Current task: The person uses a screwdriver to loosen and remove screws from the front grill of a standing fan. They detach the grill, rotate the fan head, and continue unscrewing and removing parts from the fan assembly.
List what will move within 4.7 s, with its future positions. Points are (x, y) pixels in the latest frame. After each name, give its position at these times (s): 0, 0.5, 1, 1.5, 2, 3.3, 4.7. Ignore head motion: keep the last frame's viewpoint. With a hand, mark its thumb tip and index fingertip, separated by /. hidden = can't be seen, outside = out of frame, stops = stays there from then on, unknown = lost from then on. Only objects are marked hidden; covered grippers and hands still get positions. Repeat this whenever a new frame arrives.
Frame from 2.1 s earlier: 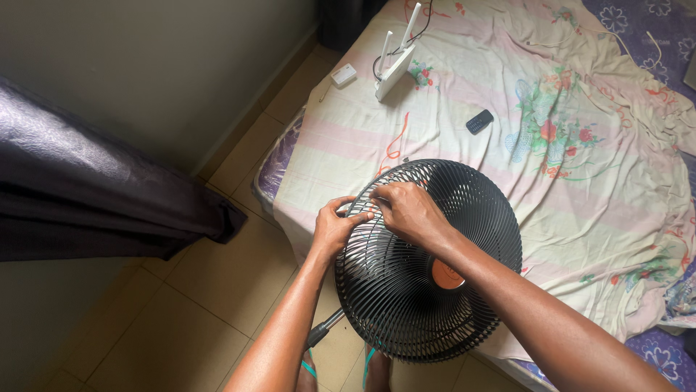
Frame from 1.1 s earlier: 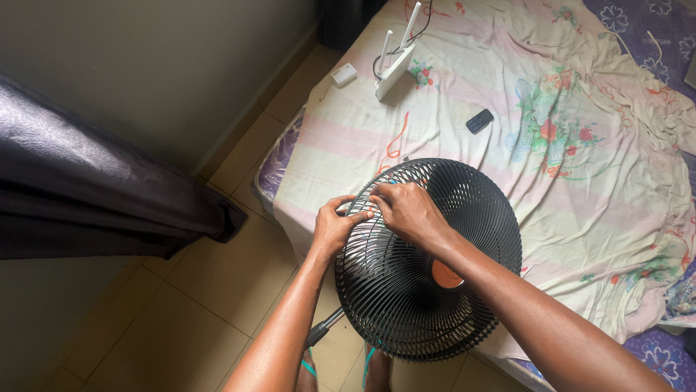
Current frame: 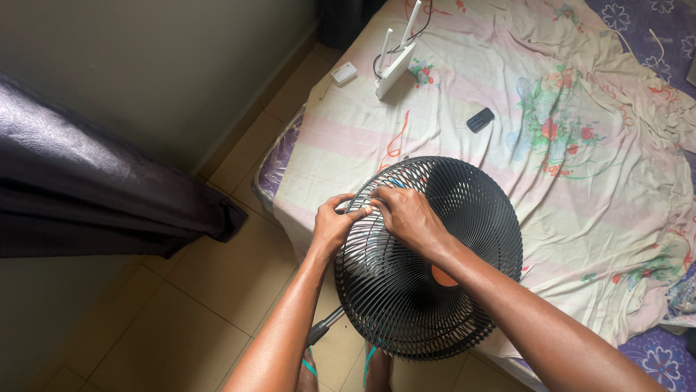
left hand: (370, 209)/(353, 197) (354, 196)/(351, 198) (355, 195)/(353, 199) (354, 196)/(352, 200) (350, 197)/(351, 198) (351, 196)/(350, 198) (366, 217)/(350, 197)
right hand: (376, 202)/(377, 198) (376, 204)/(376, 196) (375, 204)/(375, 197) (372, 199)/(375, 198) (370, 200)/(380, 198) (367, 188)/(380, 182) (356, 189)/(378, 190)

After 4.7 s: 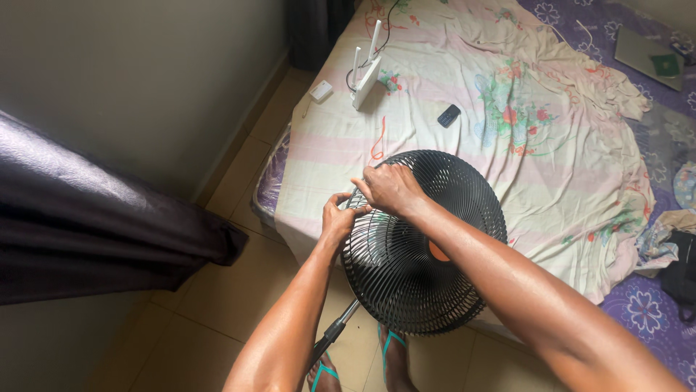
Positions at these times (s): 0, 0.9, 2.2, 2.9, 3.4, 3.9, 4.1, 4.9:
black standing fan with orange hub: (424, 244) (424, 240) (428, 239) (434, 242) (409, 242) (406, 239) (408, 237) (335, 247)
small clear-handled screwdriver: hidden hidden hidden hidden hidden (499, 199) (502, 195) (561, 137)
left hand: (368, 209)/(351, 195) (369, 208)/(352, 194) (369, 210)/(355, 195) (377, 214)/(361, 196) (305, 241)/(303, 243) (355, 314)/(342, 304) (351, 301)/(350, 296) (273, 308)/(272, 299)
right hand: (358, 184)/(376, 182) (360, 184)/(374, 177) (368, 192)/(379, 190) (370, 194)/(381, 194) (481, 197)/(491, 208) (475, 205)/(493, 200) (477, 208)/(494, 200) (485, 208)/(523, 131)

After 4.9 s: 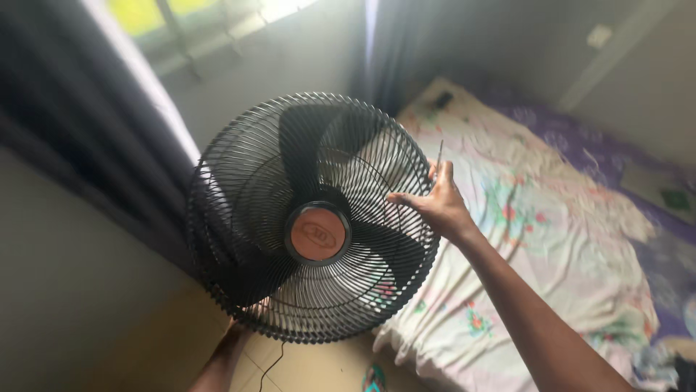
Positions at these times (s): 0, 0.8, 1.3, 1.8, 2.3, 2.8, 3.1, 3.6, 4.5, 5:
black standing fan with orange hub: (315, 223) (126, 280) (150, 294) outside outside outside outside (274, 366) (230, 312) (254, 328)
small clear-handled screwdriver: (437, 166) (205, 135) (223, 136) (385, 168) (495, 189) (494, 236) (465, 261) (447, 242) (419, 238) (422, 242)
left hand: (269, 281)/(271, 277) (223, 299)/(226, 297) (219, 308)/(223, 309) outside unknown
right hand: (391, 195)/(425, 164) (185, 240)/(172, 97) (220, 264)/(207, 80) (275, 383)/(238, 225) (468, 232)/(470, 212) (506, 252)/(485, 227) (479, 273)/(456, 247) (453, 244)/(446, 237) (431, 241)/(420, 227) (432, 245)/(423, 230)

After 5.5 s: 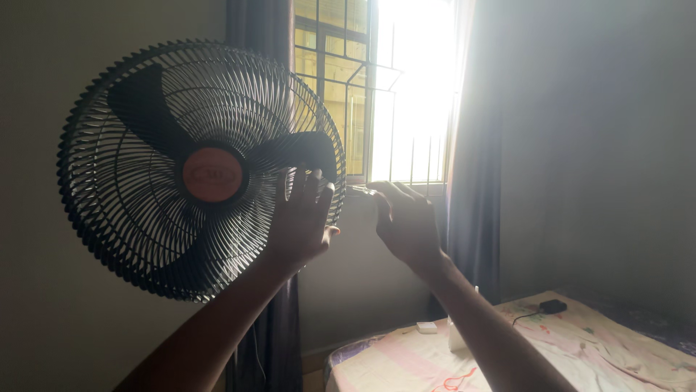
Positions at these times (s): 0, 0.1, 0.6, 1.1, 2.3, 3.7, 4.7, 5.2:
black standing fan with orange hub: (208, 175) (206, 173) (205, 177) (208, 182) (207, 199) (192, 211) stops
small clear-handled screwdriver: (370, 192) (369, 187) (369, 174) (369, 169) (357, 210) (343, 224) (341, 231) (342, 236)
left hand: (338, 230)/(329, 184) (338, 233)/(327, 185) (333, 233)/(322, 187) (339, 229)/(323, 186) (305, 219)/(314, 181) (299, 232)/(301, 194) (298, 233)/(304, 196) (300, 236)/(306, 200)
right hand: (377, 192)/(370, 184) (375, 185)/(369, 180) (374, 177)/(370, 168) (374, 173)/(371, 163) (369, 225)/(368, 218) (345, 233)/(343, 241) (348, 232)/(333, 247) (348, 238)/(340, 261)

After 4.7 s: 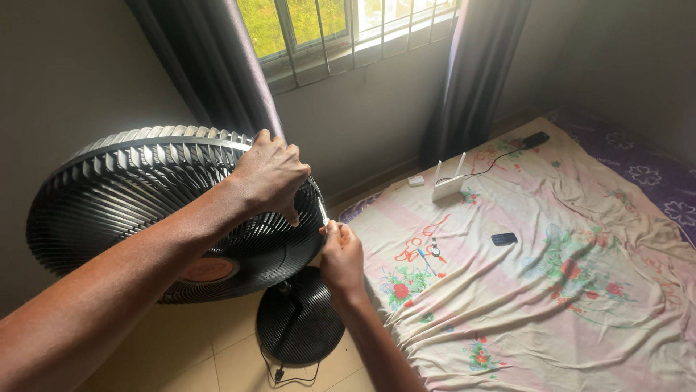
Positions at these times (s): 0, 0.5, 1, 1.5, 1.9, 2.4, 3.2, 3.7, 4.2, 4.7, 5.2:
black standing fan with orange hub: (190, 231) (193, 230) (196, 233) (196, 232) (196, 231) (199, 235) (197, 236) (202, 234) (201, 233) (202, 230) (217, 231)
small clear-handled screwdriver: (324, 215) (325, 211) (325, 209) (327, 209) (331, 209) (333, 210) (336, 221) (336, 212) (333, 212) (333, 210) (341, 208)
left hand: (286, 233)/(282, 182) (288, 233)/(285, 184) (298, 238)/(288, 189) (298, 237)/(291, 190) (300, 234)/(290, 189) (303, 232)/(294, 189) (306, 237)/(301, 187) (309, 236)/(303, 190) (309, 234)/(303, 189) (310, 232)/(306, 187) (310, 226)/(322, 185)
right hand: (329, 220)/(319, 228) (331, 217)/(328, 232) (324, 219)/(336, 227) (328, 223)/(338, 225) (337, 207)/(337, 221) (338, 210)/(332, 222) (332, 220)/(341, 223) (340, 210)/(342, 223) (333, 211)/(340, 221) (334, 209)/(343, 222) (342, 209)/(351, 222)

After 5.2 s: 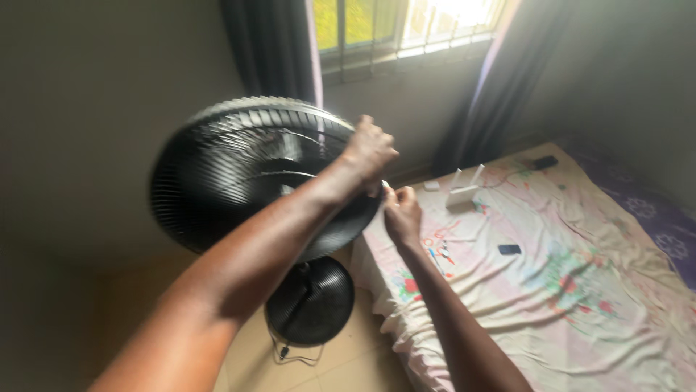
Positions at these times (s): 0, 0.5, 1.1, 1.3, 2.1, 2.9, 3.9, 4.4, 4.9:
black standing fan with orange hub: (274, 198) (276, 208) (276, 208) (273, 214) (268, 202) (269, 185) (255, 208) (268, 210) (252, 201)
small clear-handled screwdriver: (386, 187) (405, 204) (297, 294) (264, 326) (144, 285) (160, 252) (199, 265) (210, 264) (216, 252)
left hand: (365, 197)/(378, 164) (166, 187)/(148, 172) (111, 269)/(72, 186) (153, 250)/(132, 173) (169, 217)/(181, 150) (185, 196)/(200, 148) (188, 202)/(200, 162) (192, 197)/(209, 175) (207, 212)/(218, 213)
right hand: (388, 188)/(393, 200) (405, 203)/(406, 214) (291, 299)/(294, 286) (265, 342)/(271, 328) (140, 305)/(155, 286) (163, 266)/(168, 250) (205, 279)/(205, 269) (216, 278)/(212, 268) (225, 270)/(219, 259)

